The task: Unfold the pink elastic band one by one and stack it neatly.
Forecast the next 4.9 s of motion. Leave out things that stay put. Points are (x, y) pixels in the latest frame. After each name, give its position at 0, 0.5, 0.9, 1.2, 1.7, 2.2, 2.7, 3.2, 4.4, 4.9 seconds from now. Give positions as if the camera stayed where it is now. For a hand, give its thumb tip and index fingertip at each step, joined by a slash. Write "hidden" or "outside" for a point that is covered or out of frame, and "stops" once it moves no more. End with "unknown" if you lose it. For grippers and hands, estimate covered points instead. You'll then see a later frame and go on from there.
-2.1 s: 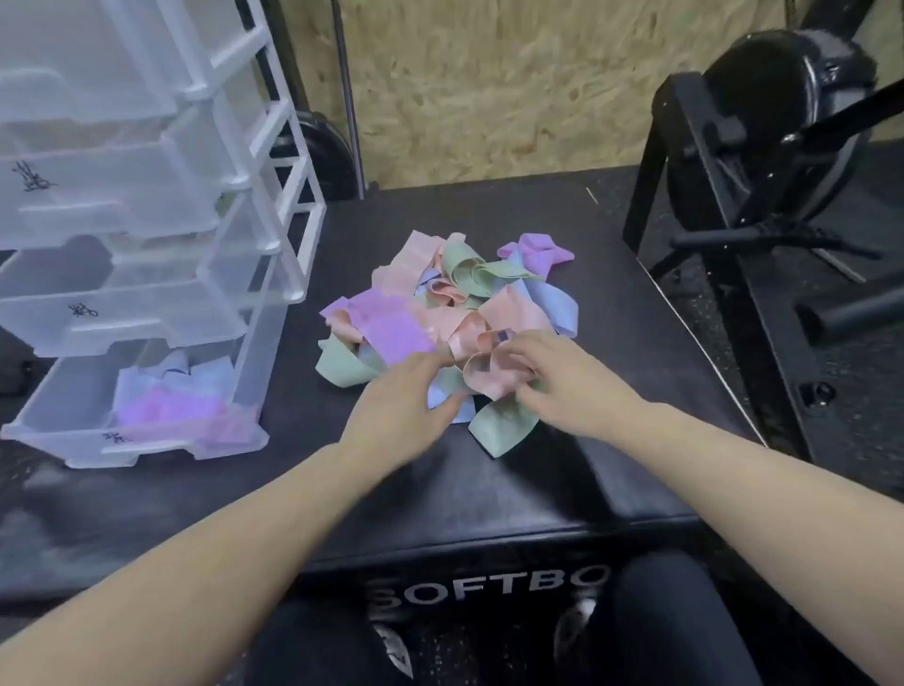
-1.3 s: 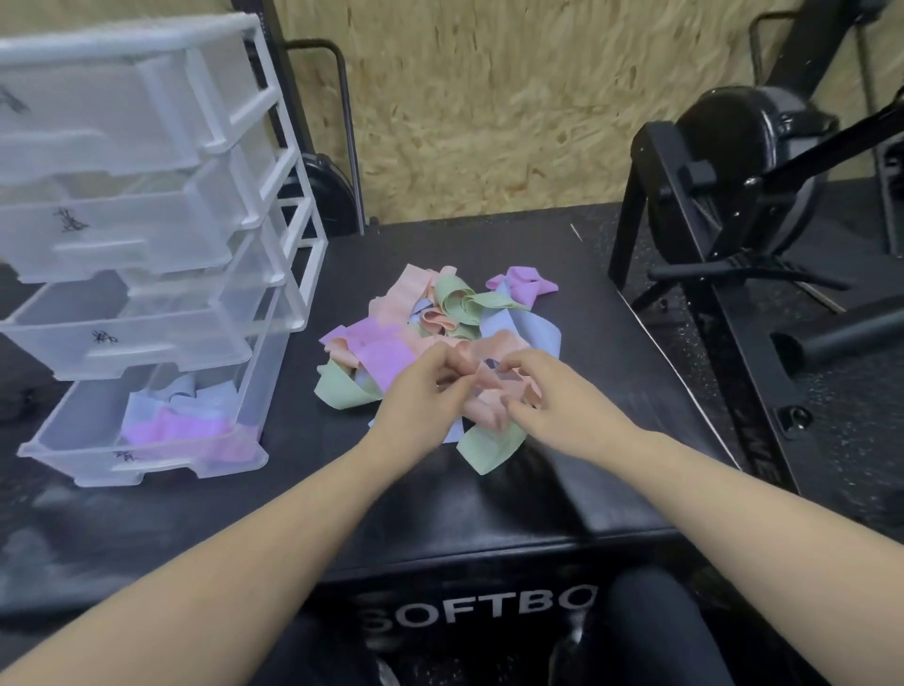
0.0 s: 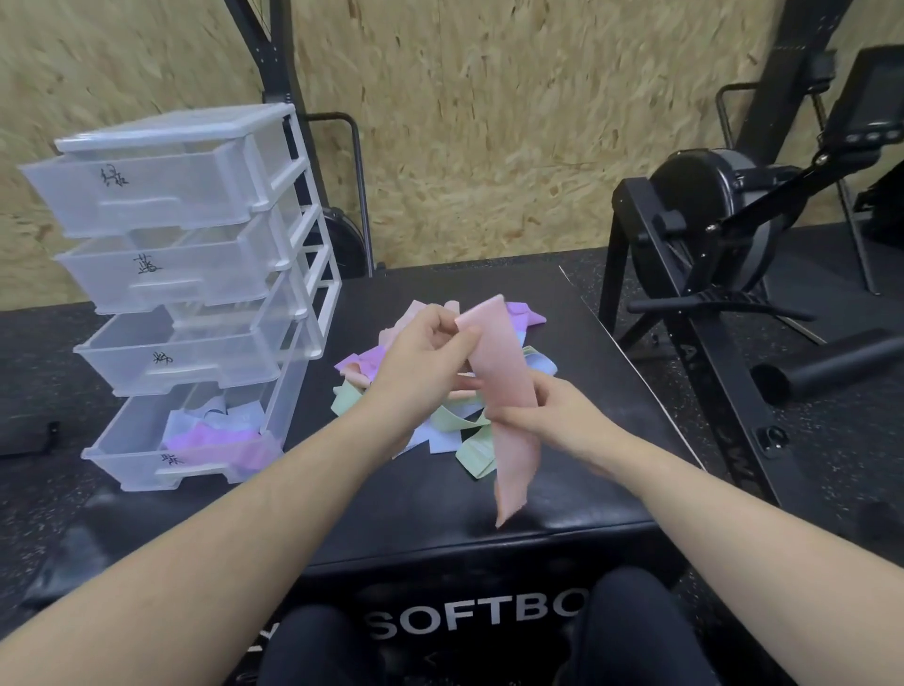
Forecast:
pink elastic band: (507, 396) (463, 425) (460, 489) (458, 501) (454, 504) stops
pink elastic band: (449, 377) (449, 377) (449, 377) (449, 377) (449, 377) (449, 377) (449, 377) (452, 387) (474, 366) (474, 373)
left hand: (469, 328)/(464, 339) (365, 399)/(363, 394) (355, 479)/(366, 463) (353, 500)/(360, 489) (353, 500)/(361, 501) (393, 457)/(397, 446) (422, 430)/(426, 416) (426, 434)/(429, 413) (466, 349)/(458, 339) (411, 333)/(413, 323)
right hand: (488, 411)/(488, 399) (537, 448)/(524, 434) (526, 468)/(539, 461) (530, 478)/(546, 468) (555, 482)/(539, 460) (507, 438)/(497, 424) (451, 395)/(453, 382) (458, 373)/(467, 390) (462, 352)/(457, 369) (490, 380)/(495, 393)

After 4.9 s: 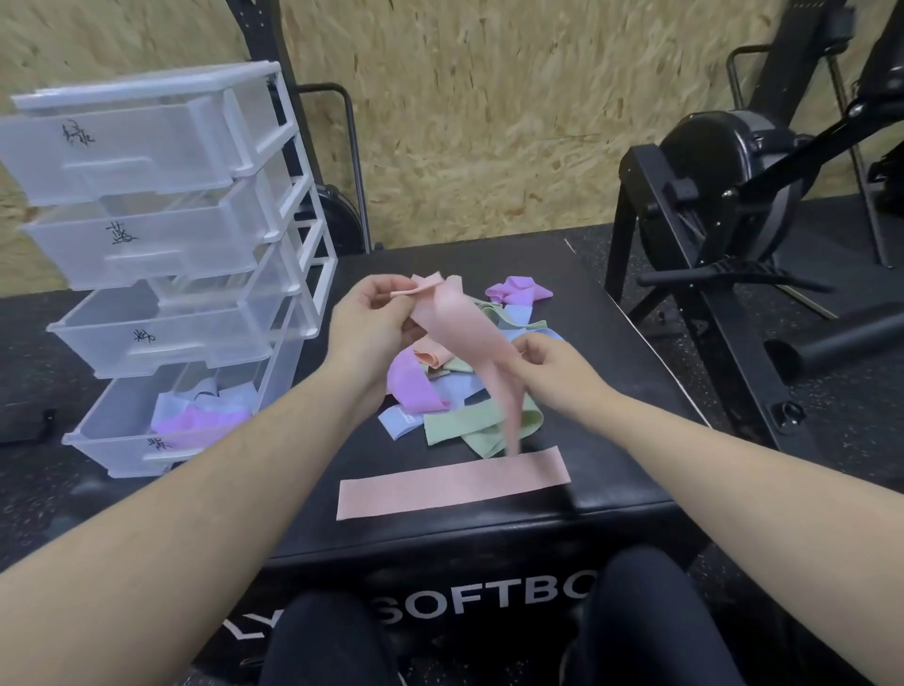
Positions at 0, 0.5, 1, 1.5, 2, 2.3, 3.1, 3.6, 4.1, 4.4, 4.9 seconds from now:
pink elastic band: (480, 347) (470, 389) (458, 424) (446, 448) (451, 480) stops
pink elastic band: (432, 354) (432, 354) (432, 354) (432, 354) (432, 354) (432, 354) (432, 354) (424, 355) (441, 339) (454, 335) (459, 348)
left hand: (411, 302)/(414, 291) (378, 354)/(380, 338) (341, 423)/(353, 414) (334, 473)/(343, 452) (337, 496)/(355, 474) (343, 496)/(360, 480) (412, 389)/(415, 365) (412, 393)/(414, 368) (438, 369)/(429, 327) (458, 329)/(452, 336) (437, 333)/(444, 305)
right hand: (498, 353)/(503, 368) (508, 397)/(536, 407) (522, 422)/(544, 425) (544, 428)/(536, 417) (553, 463)/(559, 455) (568, 465)/(565, 468) (469, 382)/(459, 371) (437, 356)/(444, 361) (450, 345)/(450, 328) (449, 342)/(451, 331) (457, 371)/(456, 351)

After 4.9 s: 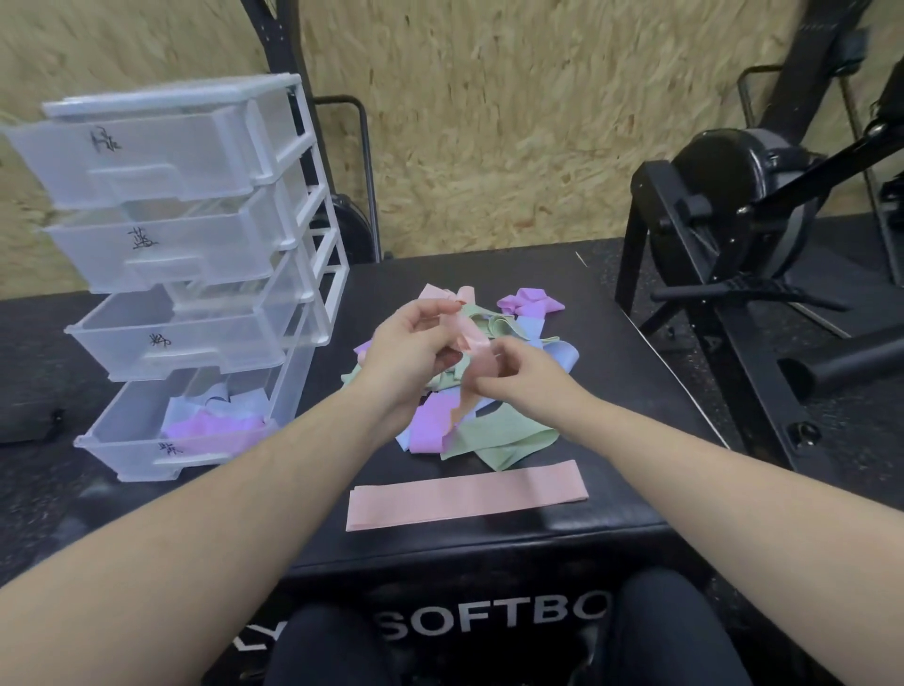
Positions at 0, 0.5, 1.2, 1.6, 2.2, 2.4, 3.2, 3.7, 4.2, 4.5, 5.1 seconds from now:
pink elastic band: (476, 361) (492, 383) (483, 423) (471, 462) (469, 495) stops
left hand: (454, 345)/(461, 316) (418, 354)/(449, 324) (375, 390)/(381, 369) (362, 464)/(370, 436) (344, 496)/(379, 489) (348, 492)/(376, 484) (426, 380)/(434, 372) (421, 367)/(424, 343) (443, 359)/(440, 331) (454, 342)/(463, 345) (423, 295)/(440, 310)
right hand: (472, 383)/(471, 363) (471, 386)/(482, 378) (526, 437)/(565, 439) (559, 450)/(556, 438) (562, 471)/(554, 469) (569, 469)/(558, 456) (486, 383)/(477, 360) (464, 340)/(461, 337) (446, 345)/(452, 351) (447, 331)/(462, 341) (435, 331)/(450, 323)

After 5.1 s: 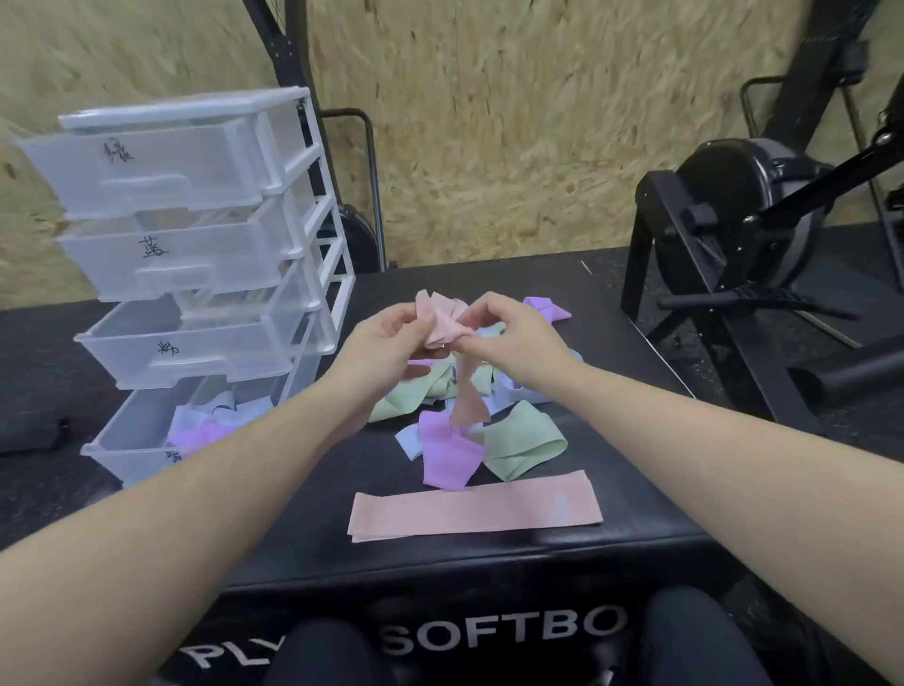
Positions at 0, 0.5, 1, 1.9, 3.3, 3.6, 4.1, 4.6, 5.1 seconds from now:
pink elastic band: (455, 339) (477, 395) (529, 431) (491, 430) (464, 507) (471, 507) stops
pink elastic band: (378, 370) (378, 370) (378, 370) (378, 370) (378, 370) (378, 370) (378, 370) (384, 356) (391, 340)
left hand: (431, 303)/(449, 318) (425, 316)/(423, 314) (460, 368)/(464, 377) (404, 393)/(405, 373) (392, 540)/(398, 504) (401, 522)/(402, 501) (439, 469)/(438, 468) (398, 376)/(394, 373) (378, 330)/(377, 335)
right hand: (444, 339)/(459, 330) (451, 330)/(452, 357) (480, 369)/(491, 395) (527, 465)/(539, 448) (555, 517)/(541, 489) (563, 522)/(545, 490) (511, 467)/(498, 457) (476, 401)/(465, 399) (458, 381)/(449, 380)

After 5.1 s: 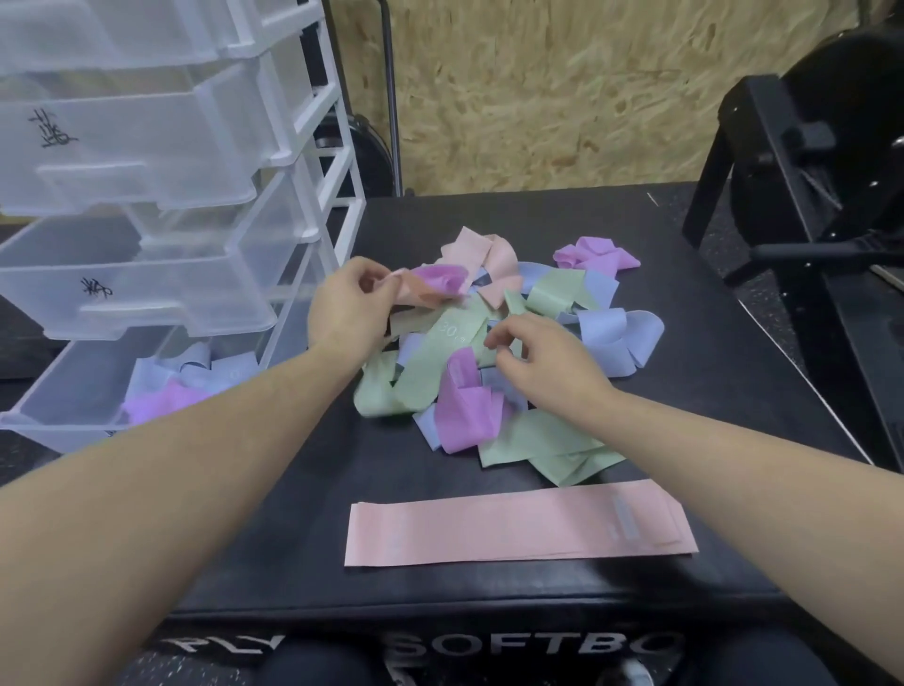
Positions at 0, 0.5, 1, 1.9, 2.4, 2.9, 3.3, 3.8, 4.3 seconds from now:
pink elastic band: (412, 289) (450, 244) (502, 258) (636, 470) (732, 568) (682, 493) (602, 502) (531, 465) (524, 516)
left hand: (394, 273)/(393, 279) (433, 188)/(434, 193) (438, 165)/(431, 144) (471, 334)/(466, 299) (568, 410)/(577, 453) (487, 339)/(499, 370) (376, 331)/(408, 359) (327, 403)/(356, 407) (376, 496)/(383, 492)
right hand: (502, 349)/(488, 347) (440, 281)/(469, 202) (475, 202)/(490, 229) (560, 376)/(567, 380) (613, 421)/(622, 449) (650, 472)/(642, 463) (639, 537)/(674, 556) (675, 480)/(696, 462) (676, 500)/(667, 479)

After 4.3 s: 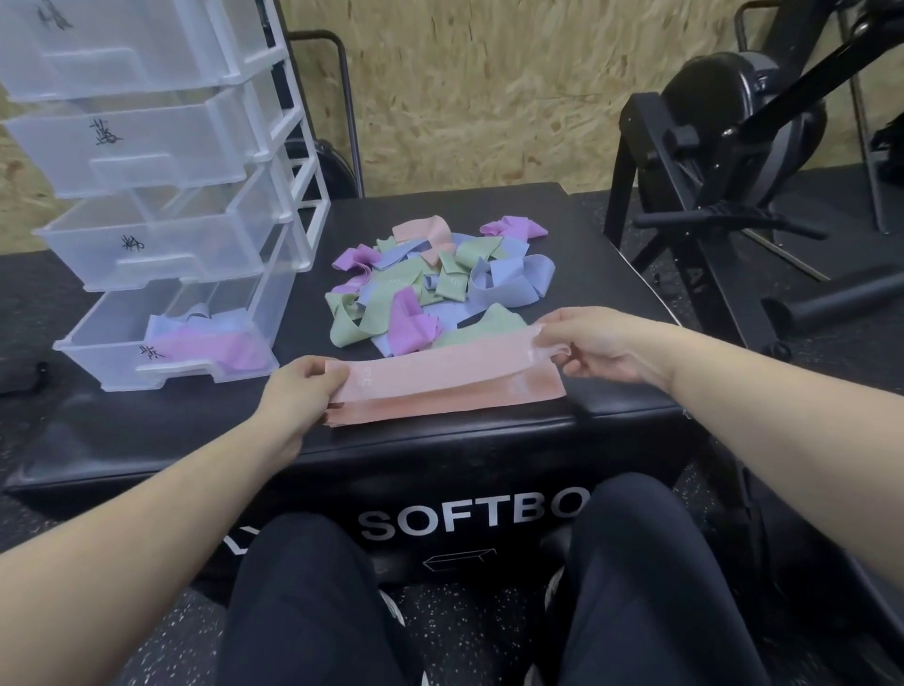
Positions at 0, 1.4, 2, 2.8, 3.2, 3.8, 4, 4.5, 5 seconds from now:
pink elastic band: (441, 368) (447, 396) stops
pink elastic band: (425, 232) (425, 232) (425, 232) (417, 223) (424, 205) (436, 259) (439, 258) (456, 313) (454, 374)
left hand: (342, 368)/(347, 369) (365, 332)/(363, 329) (405, 259)/(403, 245) (425, 234)/(414, 224) (412, 192)/(408, 201) (393, 181)/(379, 179) (383, 188)/(376, 172) (339, 272)/(333, 243) (335, 370)/(335, 355)
right hand: (536, 347)/(531, 337) (512, 328)/(505, 321) (444, 254)/(439, 239) (412, 210)/(414, 230) (410, 162)/(431, 164) (428, 239)/(438, 254) (441, 277)/(444, 289) (513, 349)/(523, 361) (542, 347)/(543, 348)

